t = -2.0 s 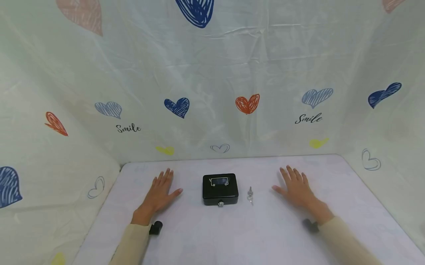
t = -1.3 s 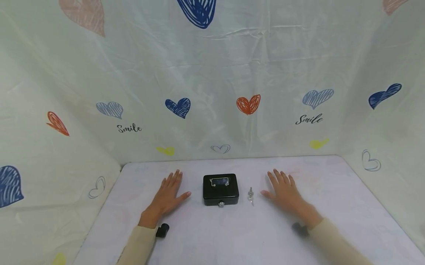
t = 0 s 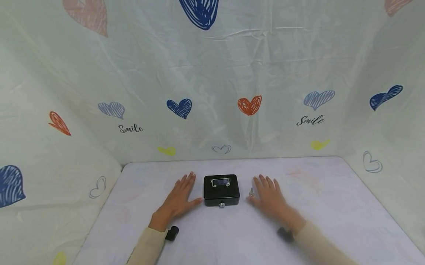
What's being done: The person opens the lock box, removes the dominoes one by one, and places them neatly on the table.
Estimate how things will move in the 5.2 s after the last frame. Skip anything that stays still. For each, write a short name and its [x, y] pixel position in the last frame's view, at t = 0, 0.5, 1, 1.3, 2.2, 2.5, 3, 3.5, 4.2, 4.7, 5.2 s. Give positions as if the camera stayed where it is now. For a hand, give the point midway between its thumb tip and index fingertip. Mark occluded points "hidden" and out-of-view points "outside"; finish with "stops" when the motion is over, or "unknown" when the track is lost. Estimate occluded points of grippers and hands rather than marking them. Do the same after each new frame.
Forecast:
small silver keys on a ring: [252, 194] [252, 194] [252, 194] [252, 193] [251, 194] [251, 195] [250, 197] [248, 198] [241, 201] [235, 204] [228, 204]
left hand: [196, 188] [202, 191] [207, 192] stops
right hand: [250, 189] [249, 194] [251, 196] [251, 196] [251, 197] [251, 199] [251, 199] [249, 198] [246, 205] [236, 210] [231, 211]

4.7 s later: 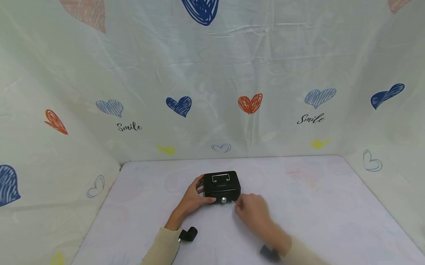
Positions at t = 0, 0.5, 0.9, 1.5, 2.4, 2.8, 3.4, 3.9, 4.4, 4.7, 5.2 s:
small silver keys on a ring: [235, 203] [228, 204] [227, 203] [226, 203] [225, 201] [226, 202] [226, 204] [225, 204] [225, 205] stops
right hand: [236, 210] [230, 210] [229, 210] [229, 212] [228, 208] [225, 210] [226, 210] [224, 208] [225, 210] stops

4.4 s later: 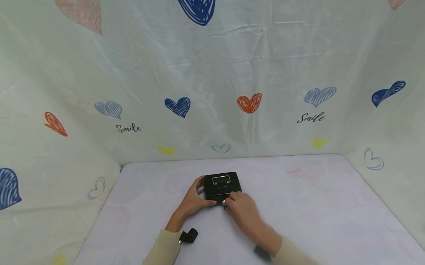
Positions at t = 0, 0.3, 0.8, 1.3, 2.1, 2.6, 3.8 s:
right hand: [225, 210] [226, 211] [225, 212] [226, 213] [232, 196] [233, 192] [232, 190]

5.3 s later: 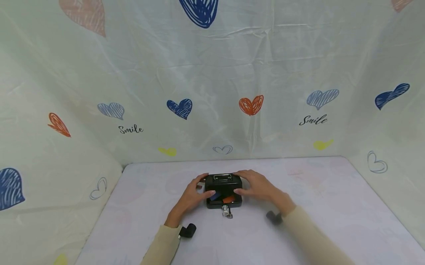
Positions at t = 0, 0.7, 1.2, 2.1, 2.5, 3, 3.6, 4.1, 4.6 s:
left hand: [209, 184] [207, 181] [206, 177] [203, 173] [201, 172] stops
right hand: [232, 184] [233, 180] [232, 177] [235, 170] stops

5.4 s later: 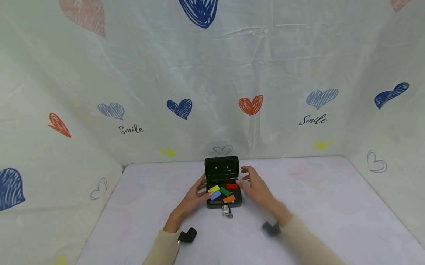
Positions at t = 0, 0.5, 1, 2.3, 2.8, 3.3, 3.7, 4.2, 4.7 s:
orange domino: [229, 199] [229, 199] [229, 199] [229, 199] [228, 200] [227, 198] [227, 191] [233, 188] [242, 185]
left hand: [207, 184] [208, 192] [208, 193] unknown
right hand: [237, 176] [230, 188] [227, 195] [227, 201] [227, 202] [227, 200] [226, 195] [233, 192] [242, 188]

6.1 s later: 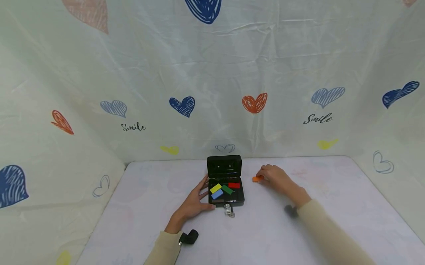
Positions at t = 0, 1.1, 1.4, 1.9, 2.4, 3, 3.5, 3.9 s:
right hand: [259, 181] [251, 181] [243, 186] [227, 193] [220, 198] [216, 200] stops

